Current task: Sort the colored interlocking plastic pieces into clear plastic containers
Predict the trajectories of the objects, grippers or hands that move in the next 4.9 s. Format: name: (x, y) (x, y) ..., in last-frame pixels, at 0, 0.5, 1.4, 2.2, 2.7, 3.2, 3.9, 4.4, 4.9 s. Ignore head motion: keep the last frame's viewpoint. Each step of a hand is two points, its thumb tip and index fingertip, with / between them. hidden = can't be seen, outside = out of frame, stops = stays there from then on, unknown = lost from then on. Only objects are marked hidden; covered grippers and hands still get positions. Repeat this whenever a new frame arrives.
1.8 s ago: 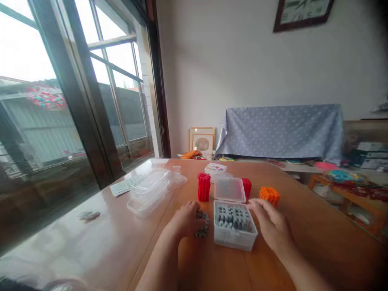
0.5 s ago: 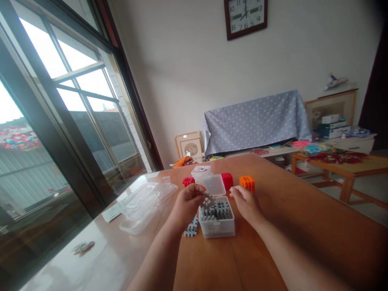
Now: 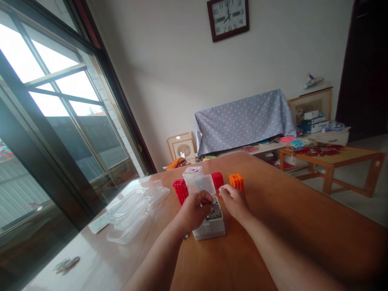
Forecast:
gray interlocking piece: (182, 227) (182, 227) (182, 227) (182, 227) (182, 227) (182, 227) (182, 227) (180, 229) (171, 206)
left hand: (210, 208)/(214, 205) (210, 216)/(216, 212) (213, 216)/(217, 218) (212, 215)/(216, 213) (178, 221)/(181, 214) (181, 235)/(181, 221) (182, 236)/(183, 219) (179, 244)/(182, 225) (173, 213)/(173, 205)
right hand: (222, 188)/(219, 194) (222, 189)/(220, 193) (220, 189)/(218, 194) (219, 191)/(219, 197) (218, 192)/(218, 197) stops

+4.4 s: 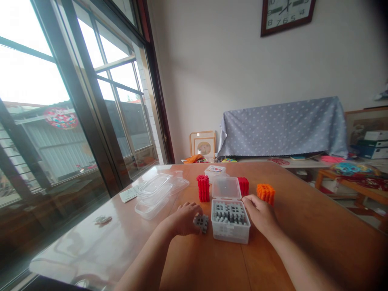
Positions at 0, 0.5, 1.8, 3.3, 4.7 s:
gray interlocking piece: (201, 221) (196, 197) (239, 213) hidden hidden
gray interlocking piece: hidden (203, 222) (203, 222) (203, 222) (206, 206)
left hand: (199, 235)/(203, 218) (197, 203)/(198, 196) (239, 221)/(243, 218) (214, 203)/(219, 204) (206, 201)/(202, 199)

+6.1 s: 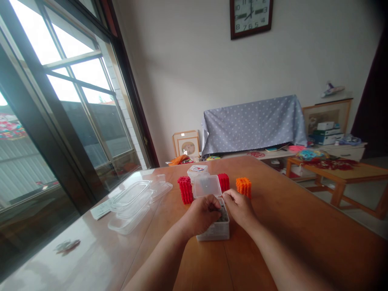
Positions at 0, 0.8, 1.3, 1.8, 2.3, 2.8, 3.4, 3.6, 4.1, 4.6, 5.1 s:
gray interlocking piece: (181, 233) (181, 233) (181, 233) (181, 233) (181, 233) (181, 233) (181, 233) (181, 233) (181, 233) (179, 220) (177, 202)
left hand: (220, 217)/(220, 212) (216, 218)/(221, 218) (202, 205)/(206, 204) (197, 218)/(202, 217) (197, 217)/(202, 218) (215, 217)/(218, 219) (214, 216)/(221, 218) (202, 211)/(206, 210) (182, 229)/(186, 214) unknown

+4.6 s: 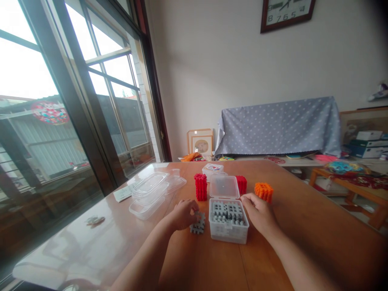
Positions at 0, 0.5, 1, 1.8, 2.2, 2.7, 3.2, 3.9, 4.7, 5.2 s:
gray interlocking piece: (203, 214) (207, 197) (235, 206) hidden hidden hidden hidden hidden hidden hidden
gray interlocking piece: (197, 228) (197, 228) (197, 228) (197, 228) (197, 228) (197, 228) (197, 228) (196, 226) (217, 207) (217, 212)

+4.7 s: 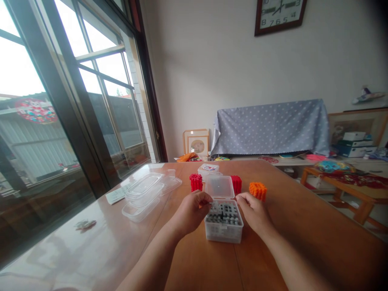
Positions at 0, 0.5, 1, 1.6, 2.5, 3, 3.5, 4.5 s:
gray interlocking piece: (212, 208) (212, 213) (213, 216) hidden hidden hidden hidden hidden
left hand: (209, 208)/(213, 206) (210, 214)/(216, 213) (210, 214)/(215, 216) (207, 215)/(213, 215) (224, 220)/(230, 217) (228, 223)/(231, 216) (203, 205)/(202, 199) (211, 215)/(212, 203)
right hand: (238, 197)/(237, 202) (238, 197)/(236, 202) (238, 197)/(236, 202) (238, 197)/(236, 202) (238, 197)/(236, 202) (239, 197)/(236, 202) (236, 200)/(236, 191) (228, 211)/(235, 192)

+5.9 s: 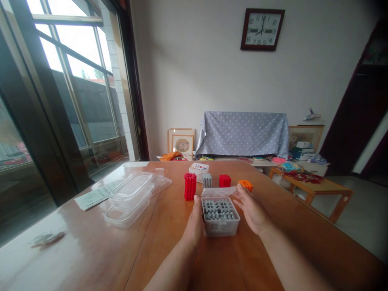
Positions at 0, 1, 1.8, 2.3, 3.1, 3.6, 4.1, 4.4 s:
left hand: (199, 196)/(215, 196) (212, 207)/(204, 194) (210, 209)/(204, 194) (211, 209)/(204, 194) (216, 217)/(208, 197) (217, 225)/(209, 197) (210, 208)/(203, 195) (209, 205)/(207, 202)
right hand: (241, 186)/(232, 189) (233, 214)/(230, 204) (231, 223)/(228, 228) (231, 224)/(227, 228) (227, 226)/(225, 230) (229, 227)/(227, 230) (248, 218)/(246, 214) (229, 218)/(237, 199)

